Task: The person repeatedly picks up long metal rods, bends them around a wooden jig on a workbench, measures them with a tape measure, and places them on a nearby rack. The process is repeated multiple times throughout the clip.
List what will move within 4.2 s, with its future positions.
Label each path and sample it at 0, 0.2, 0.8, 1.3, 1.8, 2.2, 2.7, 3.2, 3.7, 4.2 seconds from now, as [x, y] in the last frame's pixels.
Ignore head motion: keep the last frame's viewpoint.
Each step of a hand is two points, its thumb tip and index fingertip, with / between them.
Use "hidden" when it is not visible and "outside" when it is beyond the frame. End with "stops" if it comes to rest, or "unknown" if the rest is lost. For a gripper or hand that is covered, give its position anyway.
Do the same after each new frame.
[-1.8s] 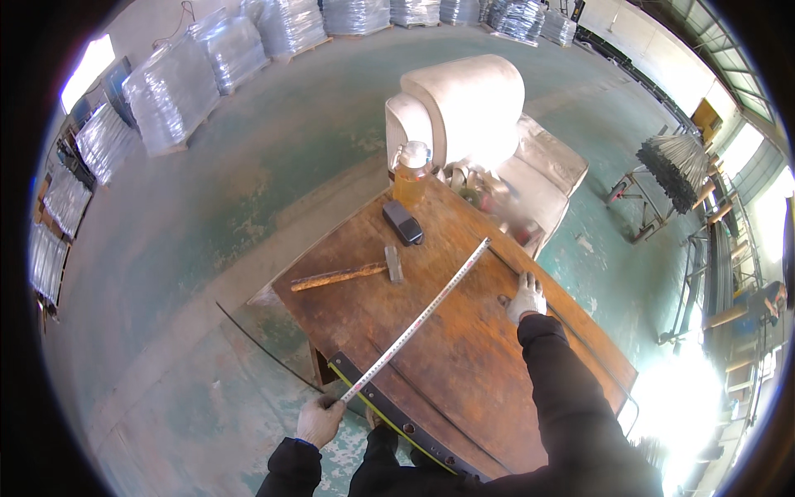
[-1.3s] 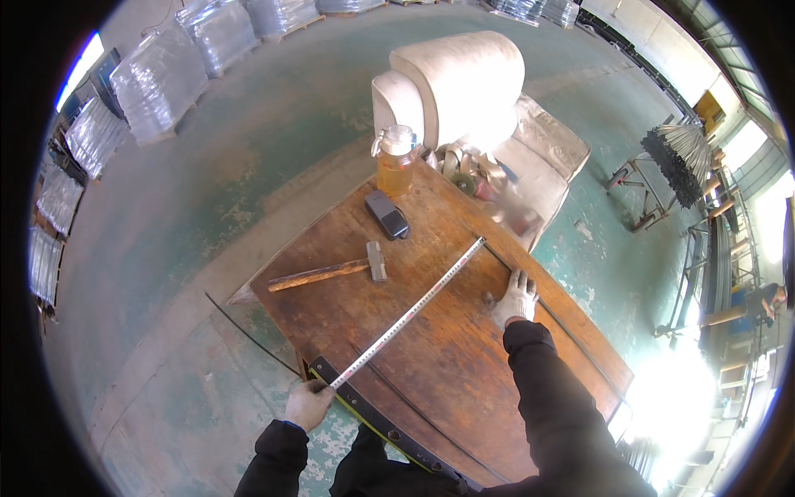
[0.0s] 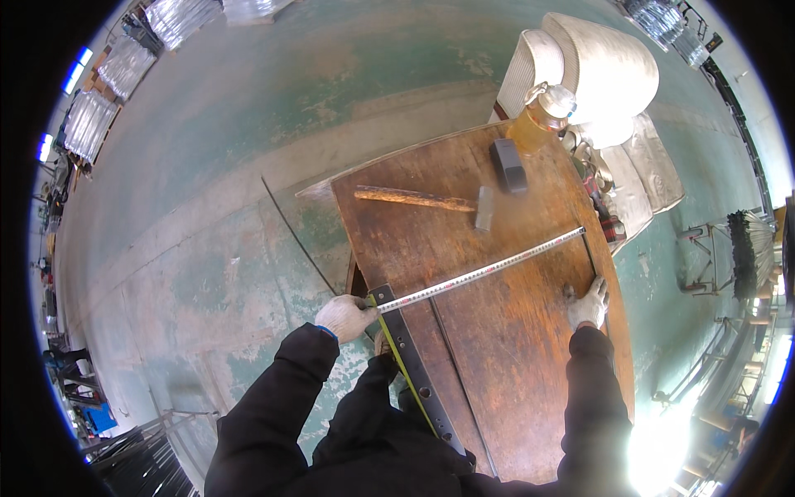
green tape measure: [365, 311] [365, 311] [370, 317] [407, 374] [458, 427] [496, 471] [480, 489] [506, 494] stops
U-shaped bent metal rod: [590, 258] [590, 258] [590, 258] [590, 258] [570, 496] outside outside hidden hidden outside
left hand: [378, 310]/[362, 312] [377, 309]/[362, 310] [383, 316]/[369, 315] [413, 354]/[406, 358] [465, 397]/[452, 398] [502, 432]/[496, 434] [490, 456]/[483, 460] outside outside outside

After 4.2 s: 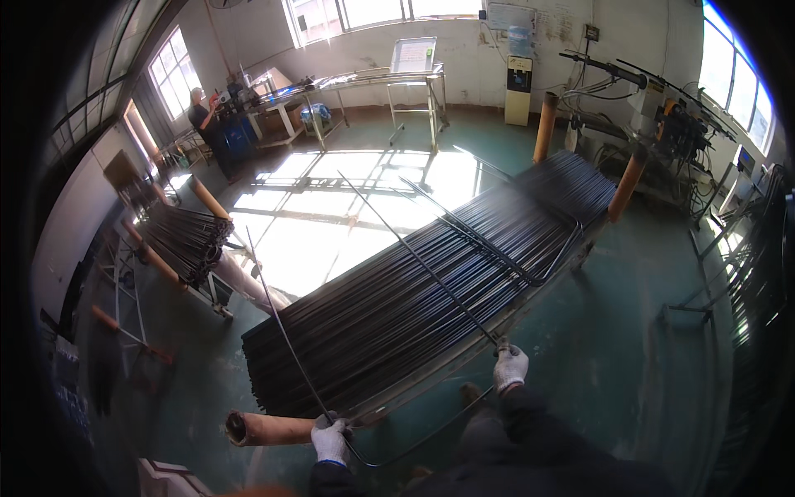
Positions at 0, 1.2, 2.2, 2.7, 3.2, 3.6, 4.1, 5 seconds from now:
U-shaped bent metal rod: [432, 435] [418, 329] [418, 329] hidden hidden hidden hidden hidden
U-shaped bent metal rod: [559, 258] [558, 237] [522, 179] outside hidden hidden outside outside
left hand: [341, 419]/[335, 411] [398, 402]/[391, 398] [393, 369]/[383, 362] outside unknown
right hand: [501, 337]/[499, 348] [521, 271]/[522, 273] [523, 180]/[521, 181] [341, 472]/[336, 462] outside outside outside unknown

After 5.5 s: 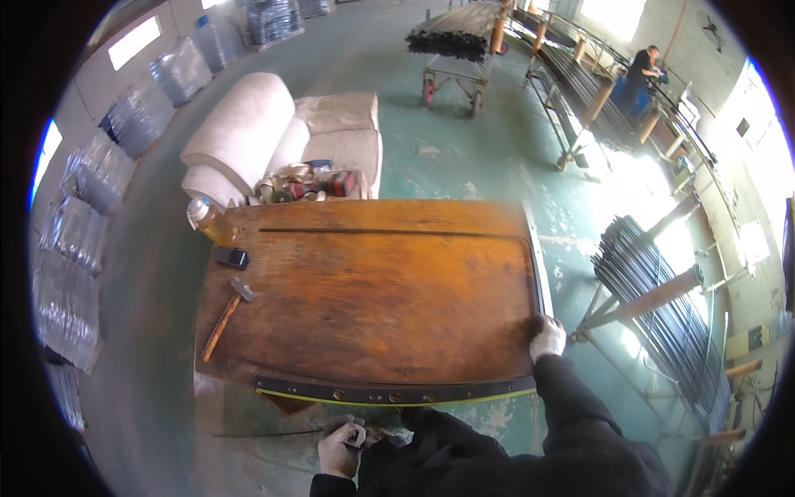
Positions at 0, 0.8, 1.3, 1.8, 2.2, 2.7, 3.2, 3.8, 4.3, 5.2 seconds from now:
green tape measure: [355, 436] [329, 435] [335, 441] [341, 437] [342, 432] [343, 432] [300, 433] [263, 406] [248, 317] [248, 317]
U-shaped bent metal rod: [537, 304] [540, 305] [541, 299] [543, 301] [536, 303] [537, 305] [537, 305] [531, 305] [499, 294] [299, 322]
left hand: [352, 435]/[350, 426] [325, 424]/[323, 416] [331, 426]/[330, 423] [337, 424]/[336, 421] [339, 421]/[340, 414] [330, 423]/[336, 409] [304, 451]/[278, 429] [265, 408]/[252, 396] [250, 366]/[245, 359] [262, 356]/[264, 348]
right hand: [541, 331]/[538, 315] [548, 351]/[558, 332] [556, 356]/[561, 335] [548, 362]/[548, 342] [472, 393]/[474, 376] [337, 446]/[318, 418] [291, 438]/[286, 428] [345, 393]/[347, 377] [330, 384]/[337, 376] [114, 199]/[122, 185]

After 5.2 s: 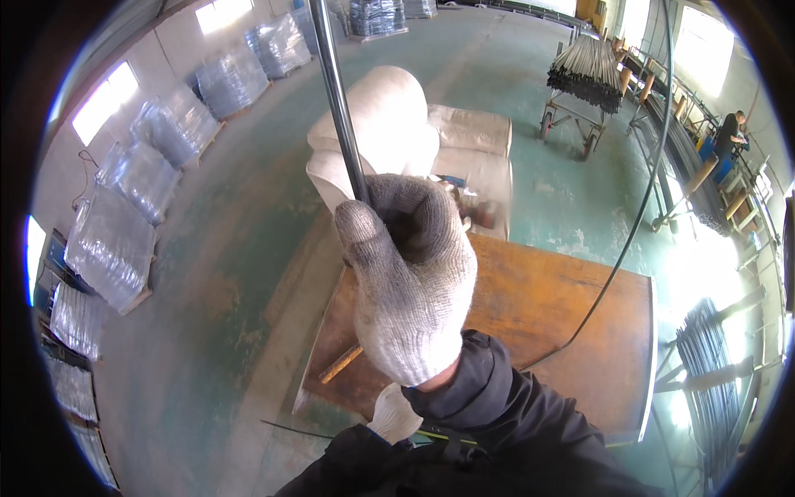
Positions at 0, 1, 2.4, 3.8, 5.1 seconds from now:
U-shaped bent metal rod: [497, 379] [341, 366] [318, 357] [314, 356] [321, 376]
left hand: [424, 400]/[427, 392] [276, 404]/[274, 404] [280, 406]/[279, 407] [286, 406]/[286, 408] [271, 428]/[267, 427]
right hand: [347, 219]/[364, 198] [349, 246]/[350, 247] [330, 285]/[333, 283] [330, 282]/[332, 280] [379, 296]/[379, 294]

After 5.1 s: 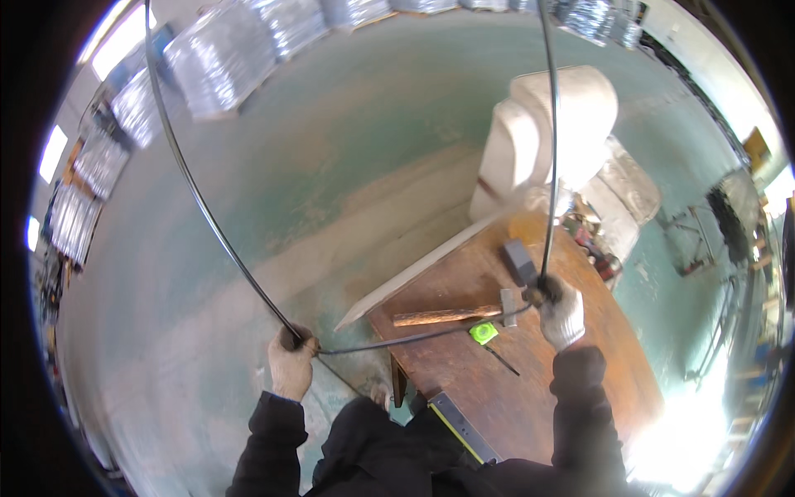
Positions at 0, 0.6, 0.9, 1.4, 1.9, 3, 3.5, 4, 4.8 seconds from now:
green tape measure: [483, 332] [483, 332] [483, 332] [483, 332] [487, 328] [523, 402] [524, 414] [581, 477] hidden
U-shaped bent metal rod: [429, 334] outside outside outside outside outside outside stops
left hand: [312, 341]/[307, 337] [407, 437]/[405, 431] [437, 486]/[432, 478] outside/[485, 493] [498, 350]/[491, 331] [520, 404]/[529, 398] [522, 421]/[530, 415] [578, 478]/[586, 478] [591, 485]/[599, 481]
right hand: [532, 291]/[532, 288] outside outside outside outside/[557, 496] outside [595, 495]/[605, 492] outside [489, 480]/[479, 480]

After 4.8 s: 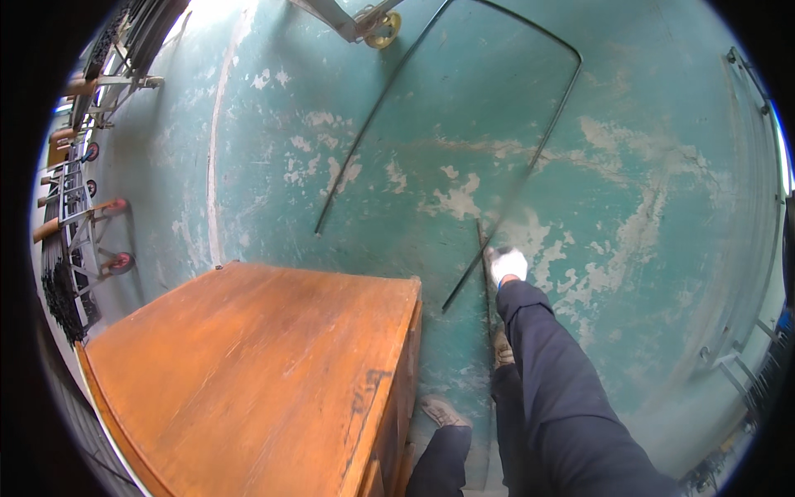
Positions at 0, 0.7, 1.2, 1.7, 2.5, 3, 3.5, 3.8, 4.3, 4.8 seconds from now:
U-shaped bent metal rod: [522, 20] outside hidden hidden hidden hidden hidden hidden hidden hidden
right hand: [486, 249]/[501, 255] [632, 210]/[614, 203] unknown

